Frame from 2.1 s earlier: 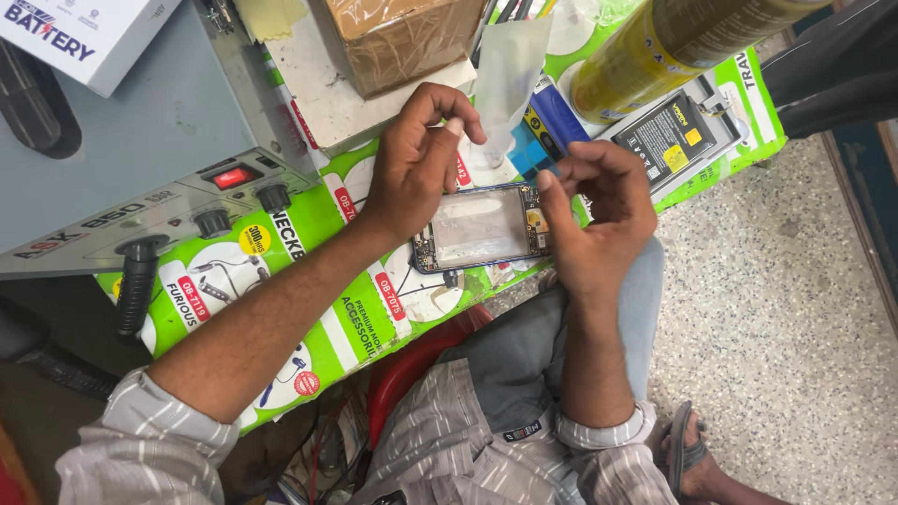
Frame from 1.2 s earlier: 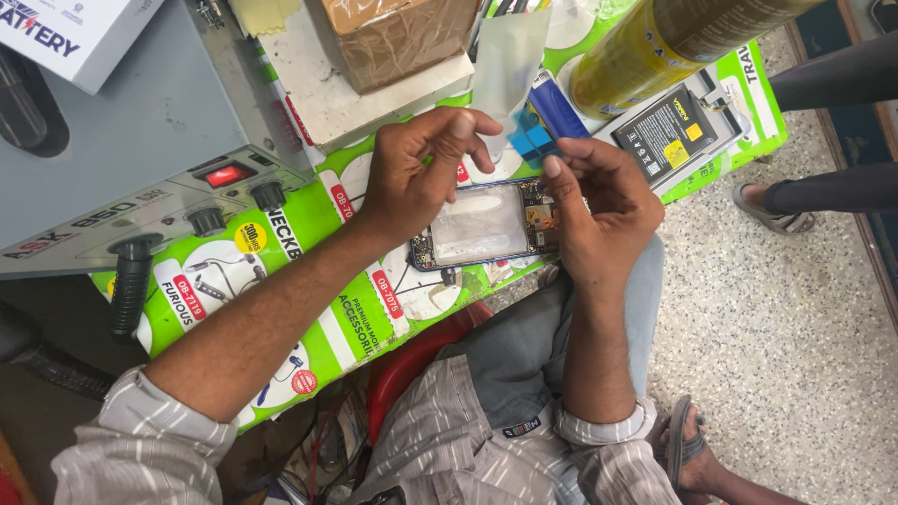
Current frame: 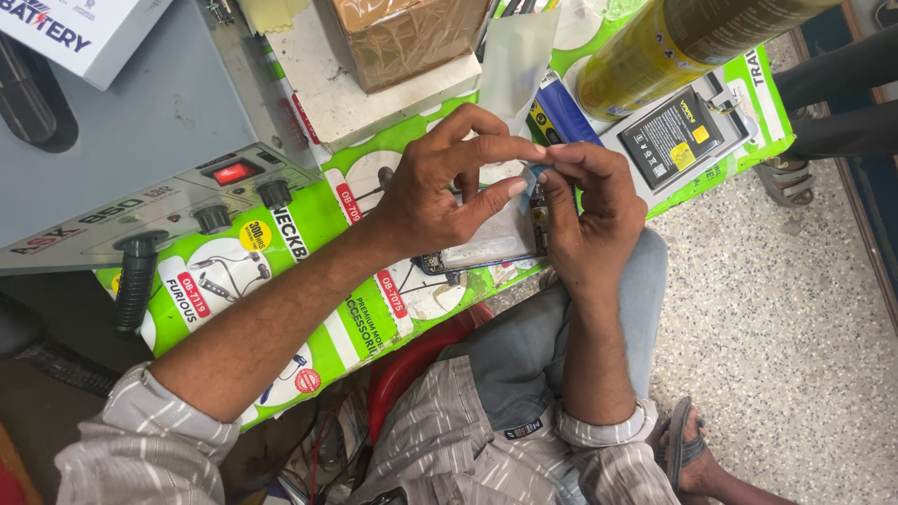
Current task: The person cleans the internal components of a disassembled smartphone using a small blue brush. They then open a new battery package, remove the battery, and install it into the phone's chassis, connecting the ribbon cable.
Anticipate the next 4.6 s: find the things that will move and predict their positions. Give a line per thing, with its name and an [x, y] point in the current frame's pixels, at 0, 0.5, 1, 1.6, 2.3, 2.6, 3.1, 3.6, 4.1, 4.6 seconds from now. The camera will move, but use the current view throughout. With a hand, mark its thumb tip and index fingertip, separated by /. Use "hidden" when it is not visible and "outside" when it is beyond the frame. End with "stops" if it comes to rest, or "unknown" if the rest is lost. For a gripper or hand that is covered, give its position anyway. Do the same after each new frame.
blue adhesive film strip: [535, 174] [532, 172] [541, 178] [540, 180] [533, 165] [530, 158] [526, 146] [521, 161] [499, 168] [493, 160]
left hand: [520, 185]/[534, 152] [518, 189]/[511, 168] [518, 184]/[516, 171] [518, 180]/[514, 167] [526, 193]/[543, 181] [508, 156]/[505, 142] [502, 149]/[495, 135] [513, 177]/[507, 177] [495, 155]/[496, 180] [484, 133]/[486, 170]
right hand: [545, 172]/[565, 150] [541, 172]/[577, 139] [562, 170]/[621, 140] [560, 173]/[620, 141] [544, 181]/[605, 135] [556, 176]/[592, 131] [550, 171]/[597, 115] [534, 174]/[597, 134] [515, 178]/[551, 164] [515, 202]/[534, 179]

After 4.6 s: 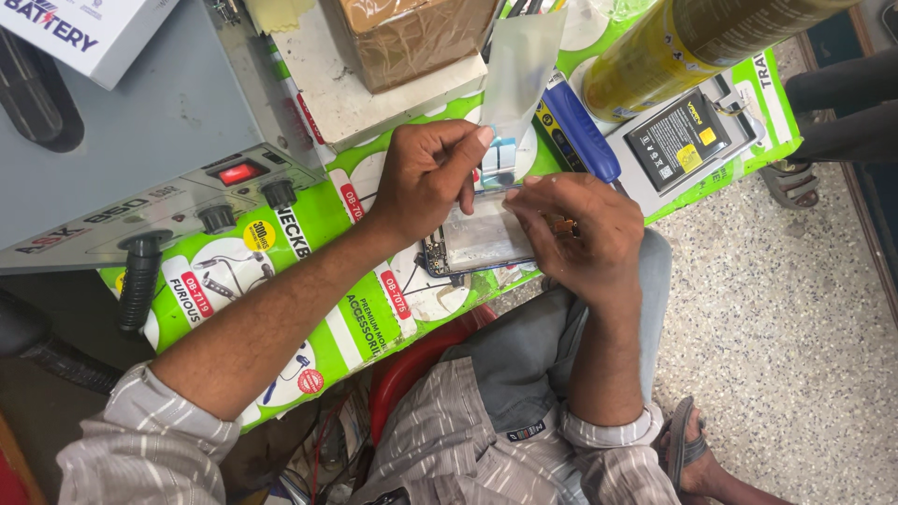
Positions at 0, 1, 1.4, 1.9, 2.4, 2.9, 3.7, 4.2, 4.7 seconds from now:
blue adhesive film strip: [495, 161] [498, 156] [507, 150] [538, 170] [546, 196] [564, 205] [517, 231] stops
left hand: [486, 135]/[487, 172] [488, 134]/[493, 159] [500, 143]/[508, 134] [506, 183]/[525, 179] [513, 197]/[528, 196] [496, 195]/[512, 166] [487, 202]/[501, 211] [480, 214]/[502, 227] [476, 215]/[494, 229]
right hand: [516, 204]/[537, 181] [804, 162]/[827, 157] [830, 179]/[850, 171] [690, 168]/[699, 156] [575, 198]/[580, 180] [589, 211]/[625, 188] [547, 237]/[585, 224] [548, 236]/[588, 221] [546, 237]/[587, 214]

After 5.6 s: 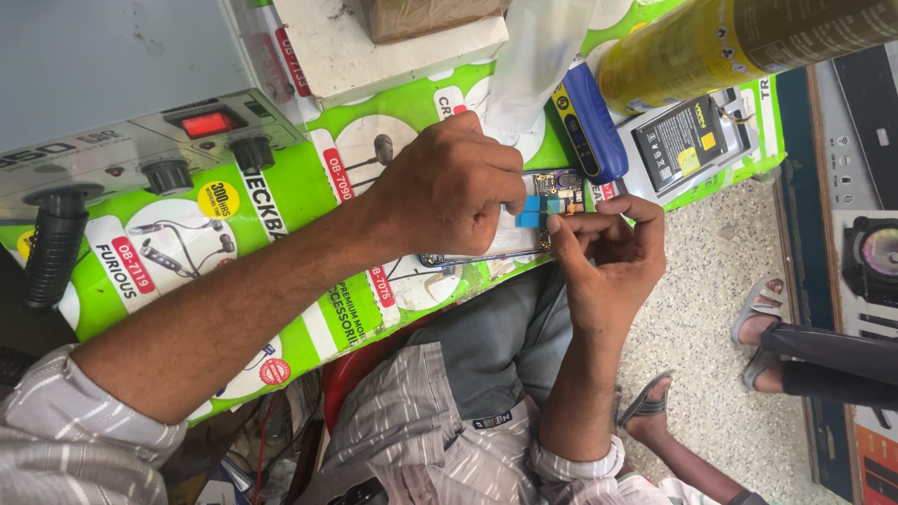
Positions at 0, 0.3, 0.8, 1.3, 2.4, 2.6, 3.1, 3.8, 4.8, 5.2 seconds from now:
left hand: [479, 195]/[498, 212] [476, 200]/[504, 217] [477, 205]/[509, 219] [475, 218]/[523, 229] [473, 229]/[521, 230] [477, 229]/[520, 230] [479, 231]/[505, 225] [485, 240]/[501, 233] [486, 239]/[485, 231] [485, 242]/[483, 236]
right hand: [557, 222]/[608, 206] [557, 220]/[608, 202] [557, 221]/[609, 198] [555, 221]/[605, 199] [555, 223]/[604, 205] [555, 222]/[603, 203] [553, 221]/[598, 204] [597, 207]/[602, 203] stops

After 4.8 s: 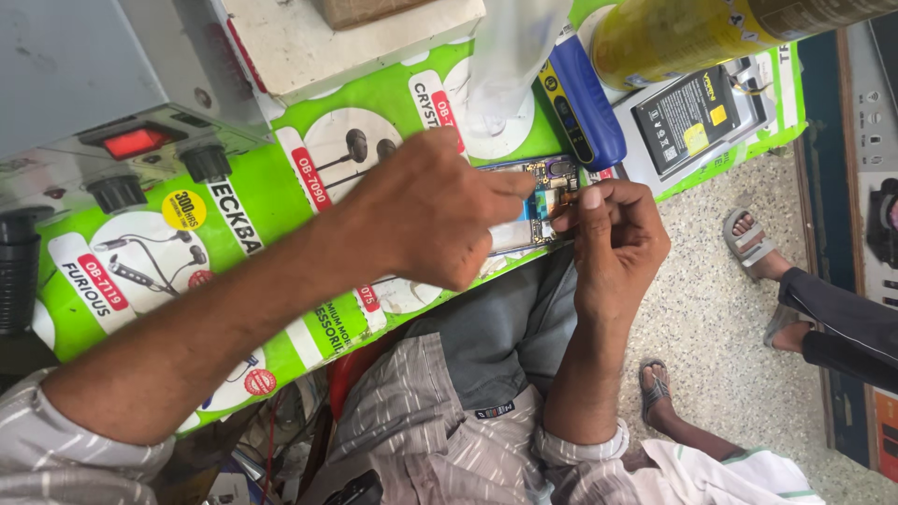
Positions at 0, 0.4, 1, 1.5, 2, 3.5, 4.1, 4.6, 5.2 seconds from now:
blue adhesive film strip: [535, 206] [532, 205] [517, 203] [516, 204] [517, 204] [509, 261] [660, 240] [668, 234] [663, 231]
left hand: [471, 228]/[470, 220] [470, 231]/[467, 225] [474, 195]/[479, 195] [473, 201]/[471, 198] [470, 203]/[466, 202] [459, 197]/[469, 197] [466, 230]/[484, 221] [469, 227]/[500, 211] [480, 213]/[492, 200]
right hand: [594, 192]/[593, 192] [591, 191]/[587, 191] [530, 209]/[546, 200] [523, 222]/[539, 206] [530, 207]/[551, 189] [535, 273]/[543, 263] [693, 244]/[687, 241] [699, 240]/[693, 231] [692, 236]/[688, 228]

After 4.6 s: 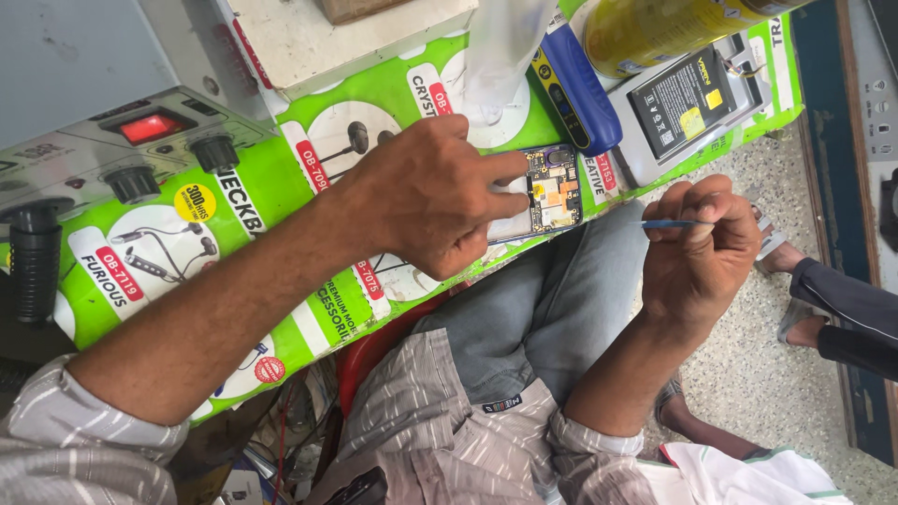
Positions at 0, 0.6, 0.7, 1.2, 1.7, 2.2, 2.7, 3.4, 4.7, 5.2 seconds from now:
blue adhesive film strip: [669, 224] [664, 222] [666, 221] [675, 220] [778, 188] hidden hidden hidden hidden hidden
opened blue smartphone chassis: [502, 199] [502, 199] [502, 199] [502, 199] [502, 199] [502, 199] [510, 202] [528, 189] [523, 128] [532, 138]
black phone battery with yellow stickers: [682, 102] [682, 102] [682, 102] [682, 102] [682, 102] [682, 102] [701, 106] [725, 122] [521, 201] [520, 187]
left hand: [469, 224]/[498, 207] [479, 210]/[490, 196] [482, 211]/[490, 198] [486, 182]/[526, 155] [486, 177]/[549, 127] [539, 243]/[561, 143] [506, 250]/[553, 143] [520, 248]/[553, 120] [463, 63]/[570, 76] [475, 93]/[557, 107]
right hand: [700, 229]/[695, 220] [693, 226]/[690, 218] [694, 225]/[691, 217] [708, 226]/[704, 219] [807, 198]/[807, 182] [771, 166]/[776, 151] [648, 137]/[788, 79] [662, 139]/[794, 104] [561, 187]/[572, 159] [558, 178]/[570, 150]

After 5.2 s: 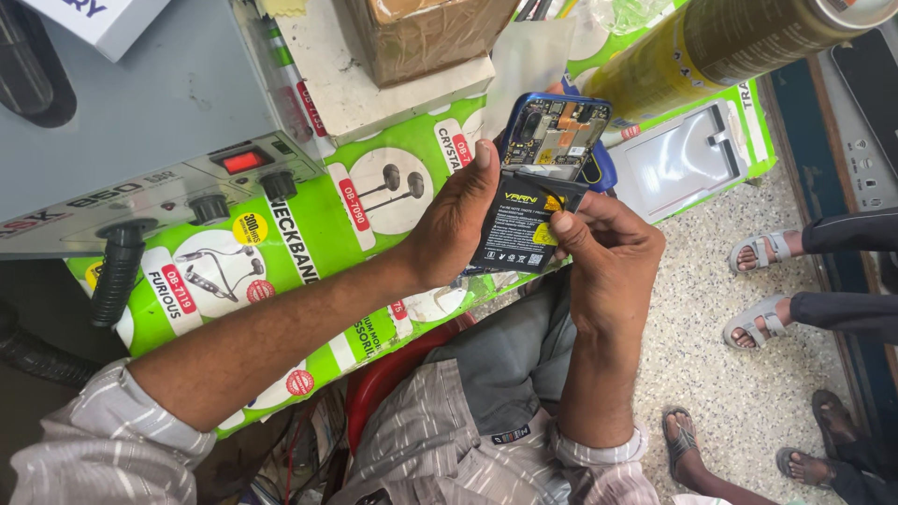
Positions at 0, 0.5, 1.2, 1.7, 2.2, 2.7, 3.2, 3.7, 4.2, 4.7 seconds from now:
opened blue smartphone chassis: [535, 184] [539, 191] [540, 197] [552, 204] [536, 215] [542, 223] [546, 228] [548, 229] [541, 229] [542, 236]
black phone battery with yellow stickers: [525, 224] [525, 227] [524, 227] [537, 232] [535, 244] [537, 248] [537, 252] stops
left hand: [487, 147]/[554, 159] [494, 158]/[554, 174] [482, 170]/[530, 201] [525, 200]/[565, 186] [523, 201]/[561, 200] [524, 218]/[558, 210] [535, 233]/[566, 210] [537, 239]/[566, 213] [531, 241]/[561, 212] [533, 256]/[564, 207]
right hand: [557, 217]/[567, 194] [552, 221]/[570, 195] [551, 220]/[585, 209] [545, 227]/[609, 194] [570, 218]/[578, 220] [572, 228]/[579, 215] [570, 216]/[573, 197] [569, 228]/[568, 201] [563, 230]/[565, 196] [552, 234]/[558, 210]

